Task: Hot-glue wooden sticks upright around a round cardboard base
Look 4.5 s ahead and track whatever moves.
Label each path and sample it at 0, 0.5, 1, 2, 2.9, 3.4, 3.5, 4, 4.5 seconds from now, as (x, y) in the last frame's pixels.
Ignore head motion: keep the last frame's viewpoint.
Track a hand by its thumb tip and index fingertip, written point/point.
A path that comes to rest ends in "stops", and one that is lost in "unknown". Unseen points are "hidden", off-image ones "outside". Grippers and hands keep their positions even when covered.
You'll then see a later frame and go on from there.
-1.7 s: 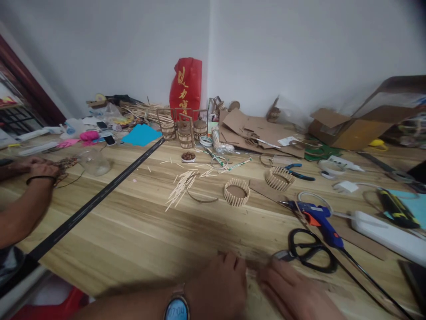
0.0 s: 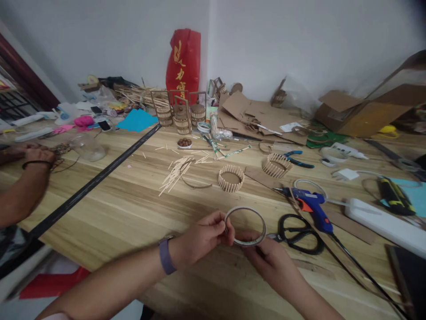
roll of white double-sided tape: (245, 226) (236, 225) (248, 248) (246, 239) (285, 261) (284, 238) (286, 233) (263, 261) (265, 248)
narrow cardboard strip: (303, 264) (280, 276) (257, 287) (247, 278) (262, 276) (254, 246) (253, 243) (244, 237) (235, 237)
black scissors: (294, 235) (294, 235) (294, 235) (294, 235) (294, 235) (283, 215) (283, 210) (289, 214) (289, 214)
left hand: (229, 226)/(228, 231) (227, 217)/(225, 224) (240, 247)/(240, 256) (233, 242)/(235, 243) (231, 256)/(230, 264) (223, 245)/(225, 247) (223, 240)/(226, 243) (219, 232)/(220, 237) (221, 257)/(222, 244)
right hand: (244, 244)/(235, 249) (265, 236)/(261, 217) (259, 235)/(261, 258) (252, 258)/(245, 257) (317, 245)/(314, 259) (288, 219)/(288, 225) (295, 216)/(297, 223) (258, 237)/(260, 239) (256, 224)/(258, 227)

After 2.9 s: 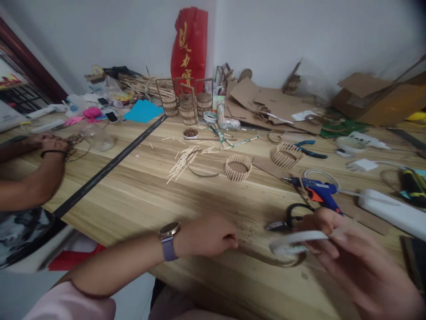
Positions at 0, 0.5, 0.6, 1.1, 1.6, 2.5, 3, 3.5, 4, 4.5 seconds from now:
roll of white double-sided tape: (293, 244) (291, 225) (293, 220) (269, 245) (271, 233) (239, 239) stops
narrow cardboard strip: (266, 259) (260, 232) (259, 230) (249, 223) (241, 223) (225, 220) stops
black scissors: (293, 220) (291, 203) (291, 198) (295, 201) stops
left hand: (237, 240)/(236, 247) (229, 230)/(231, 232) (229, 225)/(232, 228) (224, 219)/(225, 223) (227, 241)/(228, 230) (225, 259)/(219, 233) stops
right hand: (328, 228)/(323, 243) (296, 206)/(296, 213) (304, 203)/(305, 210) (264, 222)/(266, 225) (262, 211)/(265, 214) (222, 217)/(223, 221) stops

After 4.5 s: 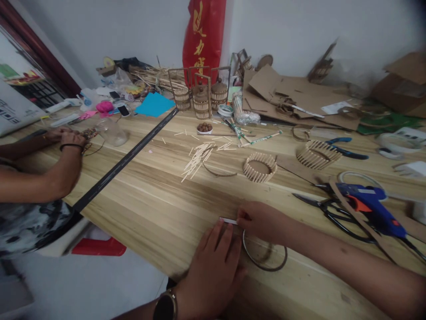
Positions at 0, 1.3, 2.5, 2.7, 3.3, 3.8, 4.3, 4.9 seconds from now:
roll of white double-sided tape: (264, 248) (302, 247) (306, 255) (306, 254) (281, 253) (323, 260) (348, 273) (353, 277)
narrow cardboard strip: (243, 224) (261, 226) (260, 227) (260, 228) (244, 225) (255, 227) stops
left hand: (246, 269)/(239, 236) (247, 265)/(238, 241) (248, 267)/(241, 238) (248, 268)/(242, 239) (252, 275)/(242, 245) (254, 271)/(246, 237) (256, 268)/(246, 231) (256, 268)/(247, 231)
right hand: (244, 219)/(241, 227) (263, 224)/(276, 231) (268, 225)/(275, 230) (269, 226)/(275, 231) (250, 223)/(258, 233) (282, 235)/(295, 241) (300, 244)/(314, 247) (304, 242)/(314, 245)

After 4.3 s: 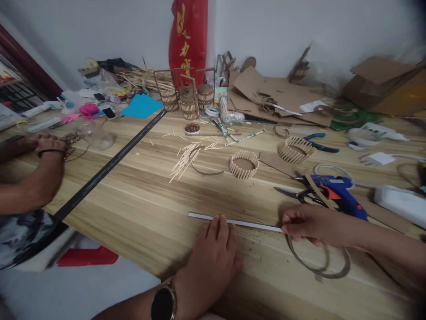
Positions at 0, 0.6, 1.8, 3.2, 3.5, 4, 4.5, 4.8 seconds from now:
roll of white double-sided tape: (319, 255) (325, 259) (321, 254) (315, 261) (338, 265) (341, 269) (336, 260) (309, 233)
narrow cardboard strip: (242, 223) (242, 224) (237, 222) (237, 222) (237, 223) (237, 223) (233, 224) (217, 220)
left hand: (242, 259)/(233, 225) (242, 260)/(233, 225) (272, 298)/(259, 236) (292, 310)/(271, 240) (294, 310)/(271, 240) (292, 310)/(271, 240) (283, 281)/(273, 234) (273, 225)/(270, 225)
right hand: (279, 233)/(292, 235) (285, 232)/(293, 233) (281, 229)/(288, 232) (277, 232)/(286, 237) (291, 238)/(304, 245) (296, 235)/(309, 244) (296, 230)/(305, 237) (293, 221)/(298, 229)

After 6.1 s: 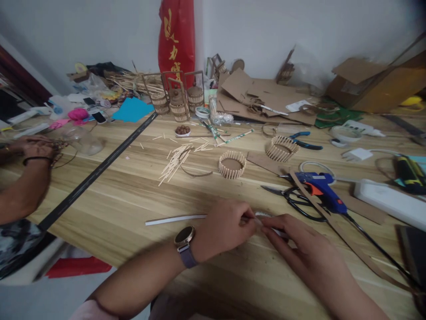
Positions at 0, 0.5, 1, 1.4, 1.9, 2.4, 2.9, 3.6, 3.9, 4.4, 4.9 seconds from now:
roll of white double-sided tape: (272, 224) (271, 223) (274, 213) (279, 214) (284, 216) (270, 207) stops
narrow cardboard strip: (202, 216) (201, 217) (201, 215) (183, 212) (218, 211) (254, 211) (280, 205) (299, 205) (302, 220) (305, 220) (304, 215)
left hand: (254, 222)/(253, 222) (254, 223)/(252, 225) (251, 220)/(253, 226) (235, 196)/(238, 204) (243, 202)/(243, 206) (257, 222)/(261, 202) (239, 214)/(246, 219) (249, 218)/(235, 225) (244, 195)/(237, 207) (245, 216)/(244, 219) (249, 219)/(248, 219)
right hand: (268, 229)/(260, 229) (268, 233)/(259, 230) (275, 234)/(269, 236) (284, 235)/(278, 235) (274, 212)/(280, 216) (259, 219)/(258, 220) (323, 197)/(322, 203) (263, 215)/(254, 207) (251, 210)/(259, 234) (247, 214)/(250, 231) (252, 213)/(251, 232)

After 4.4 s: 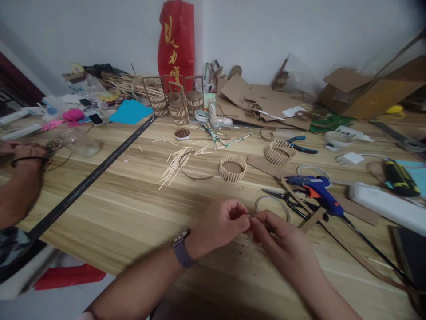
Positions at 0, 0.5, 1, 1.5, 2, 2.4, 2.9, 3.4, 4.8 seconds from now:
narrow cardboard strip: (308, 223) (307, 218) (306, 218) (308, 217) (307, 217) (308, 216) (312, 217) (317, 214) (275, 210)
left hand: (248, 220)/(247, 222) (253, 223)/(252, 223) (255, 225)/(253, 225) (249, 222)/(249, 222) (254, 227)/(253, 230) (253, 228)/(253, 230) (253, 227)/(252, 229) (251, 227)/(252, 229) (240, 202)/(235, 204)
right hand: (251, 218)/(254, 235) (256, 216)/(255, 236) (256, 220)/(256, 236) (262, 226)/(259, 223) (259, 224)/(258, 222) (260, 224)/(258, 226) (260, 226)/(261, 223) (265, 219)/(273, 219) (276, 206)/(274, 218)

